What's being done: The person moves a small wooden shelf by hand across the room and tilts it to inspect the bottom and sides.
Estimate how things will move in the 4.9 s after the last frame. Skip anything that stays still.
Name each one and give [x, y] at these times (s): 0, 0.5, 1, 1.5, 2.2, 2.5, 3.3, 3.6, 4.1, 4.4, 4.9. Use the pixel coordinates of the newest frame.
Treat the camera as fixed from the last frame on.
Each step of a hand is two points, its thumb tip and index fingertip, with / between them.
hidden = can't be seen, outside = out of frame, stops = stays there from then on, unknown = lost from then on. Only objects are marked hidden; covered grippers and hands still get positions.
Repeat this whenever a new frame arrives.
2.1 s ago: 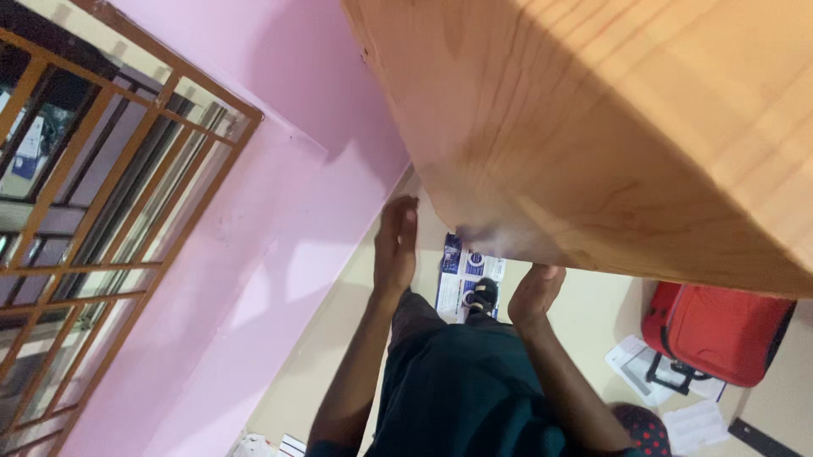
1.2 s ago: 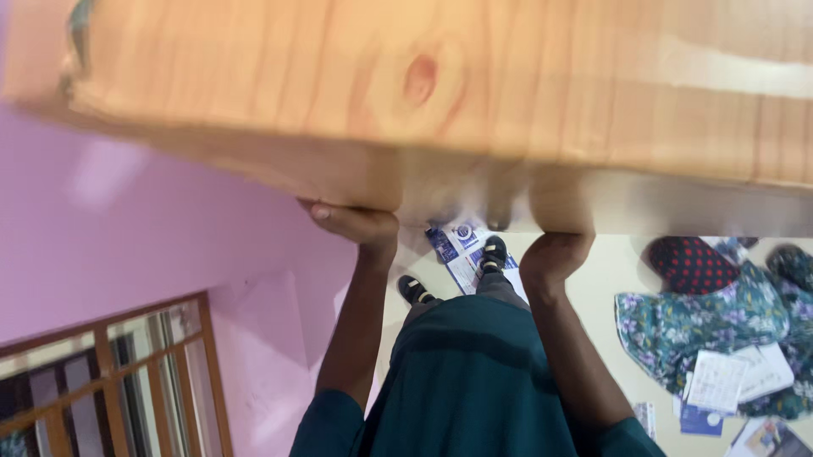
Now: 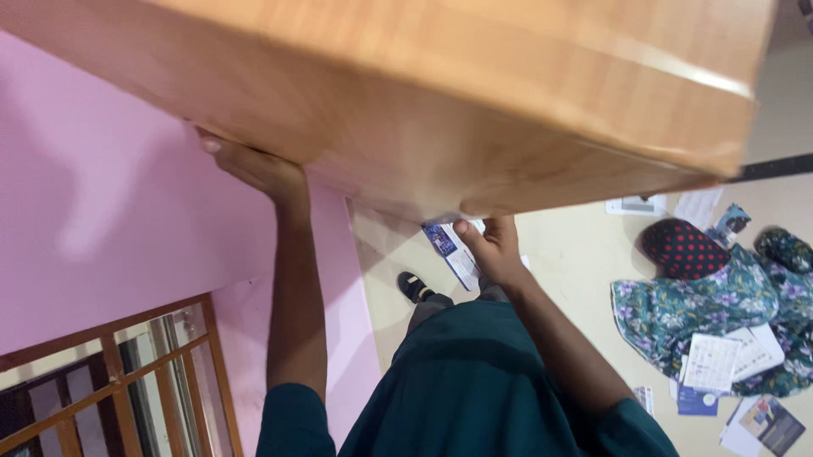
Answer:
wooden bookshelf: [419, 102] [288, 103] [342, 80] [342, 80] [342, 80] [342, 80] [375, 128] [377, 144] [460, 141] [463, 139] [463, 151]
left hand: [205, 148]/[198, 95] [393, 221]/[349, 195] [514, 202]/[455, 215] [611, 83]/[576, 66] outside outside outside outside outside outside outside
right hand: [463, 224]/[468, 208] [521, 251]/[505, 232] [712, 241]/[694, 224] [739, 130]/[723, 114] outside outside outside outside outside outside outside

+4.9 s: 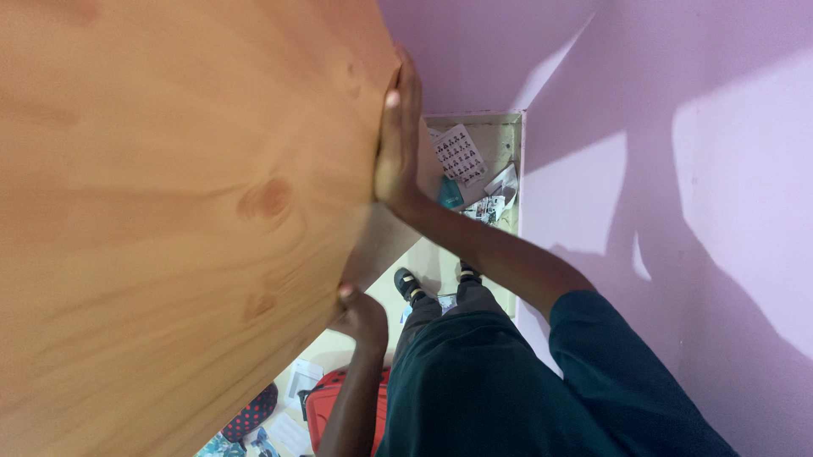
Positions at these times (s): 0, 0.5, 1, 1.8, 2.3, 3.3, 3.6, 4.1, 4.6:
wooden bookshelf: [191, 203] [201, 217] [225, 146] [363, 129] [321, 139] [321, 139] [321, 139] [331, 190] [297, 194]
left hand: [348, 290]/[351, 291] [366, 266]/[366, 259] [381, 289]/[369, 271] [216, 423]/[220, 406] [117, 368]/[123, 352] outside outside outside outside
right hand: [398, 94]/[401, 46] [408, 81]/[408, 44] [443, 119]/[430, 87] [361, 273]/[417, 262] [150, 279]/[154, 252] outside outside [71, 178]/[89, 188] [21, 161]/[56, 185]

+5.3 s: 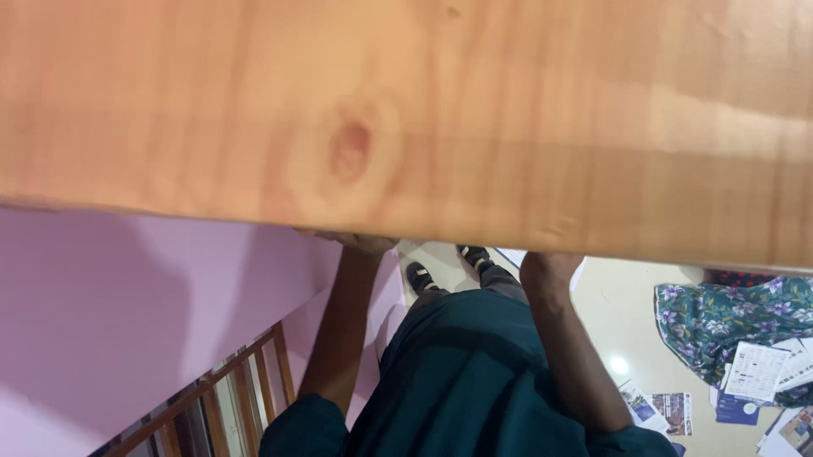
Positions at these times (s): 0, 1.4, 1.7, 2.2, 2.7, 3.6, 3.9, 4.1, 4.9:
wooden bookshelf: [419, 121] [415, 117] [359, 102] [359, 102] [359, 102] [359, 102] [359, 102] [359, 102] [408, 177]
left hand: [407, 224]/[367, 221] [349, 211]/[300, 199] [412, 270]/[397, 242] [592, 333]/[594, 325] [599, 259]/[598, 254] outside outside outside outside
right hand: [538, 219]/[545, 207] [512, 234]/[521, 210] [612, 264]/[612, 248] [693, 361]/[680, 349] [713, 281]/[699, 272] outside outside outside outside

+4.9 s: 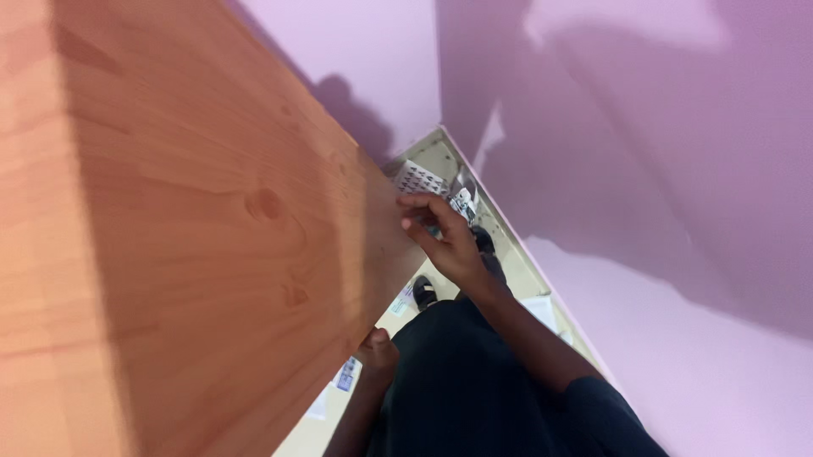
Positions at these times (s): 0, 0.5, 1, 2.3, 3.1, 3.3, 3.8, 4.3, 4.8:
wooden bookshelf: [197, 228] [176, 319] [181, 338] [300, 229] [293, 201] [296, 194] [245, 220] [237, 210] [234, 218]
left hand: [383, 327]/[357, 299] [395, 339]/[370, 326] [412, 330]/[392, 317] [396, 166]/[372, 167] [335, 385]/[337, 373] [302, 392]/[307, 382] [216, 344]/[179, 341] [173, 306]/[138, 274] [167, 296]/[143, 281]
right hand: [406, 224]/[403, 202] [366, 185]/[364, 164] [350, 181]/[340, 160] [371, 99]/[352, 112] [373, 211]/[391, 163] [394, 207]/[425, 154] [348, 231]/[383, 203] [267, 262]/[227, 209] [255, 248]/[222, 218]

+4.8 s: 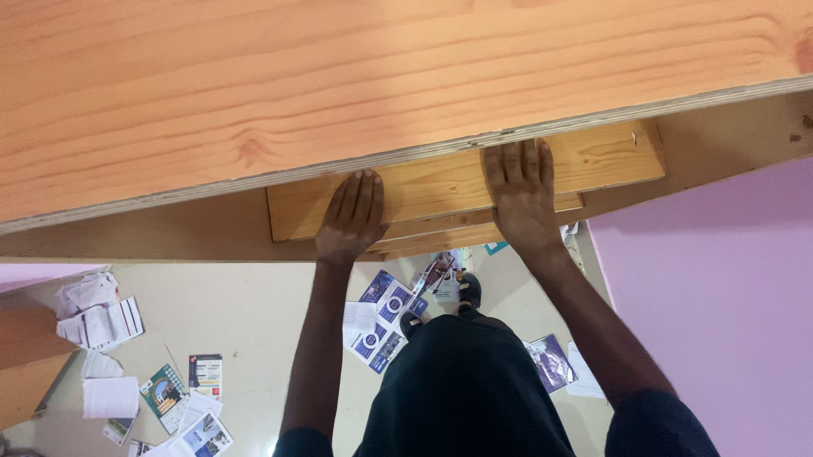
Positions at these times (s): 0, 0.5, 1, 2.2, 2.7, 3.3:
wooden bookshelf: [432, 146] [437, 140] [453, 136] [439, 148] [454, 164] [475, 218]
left hand: [384, 202]/[374, 178] [379, 215]/[372, 163] [360, 203]/[374, 165] [361, 214]/[379, 168] [364, 212]/[383, 164] [398, 310]/[393, 278]
right hand: [500, 185]/[492, 144] [512, 193]/[500, 137] [561, 163]/[557, 131] [522, 179]/[503, 143] [526, 182]/[506, 139] [527, 226]/[524, 195]

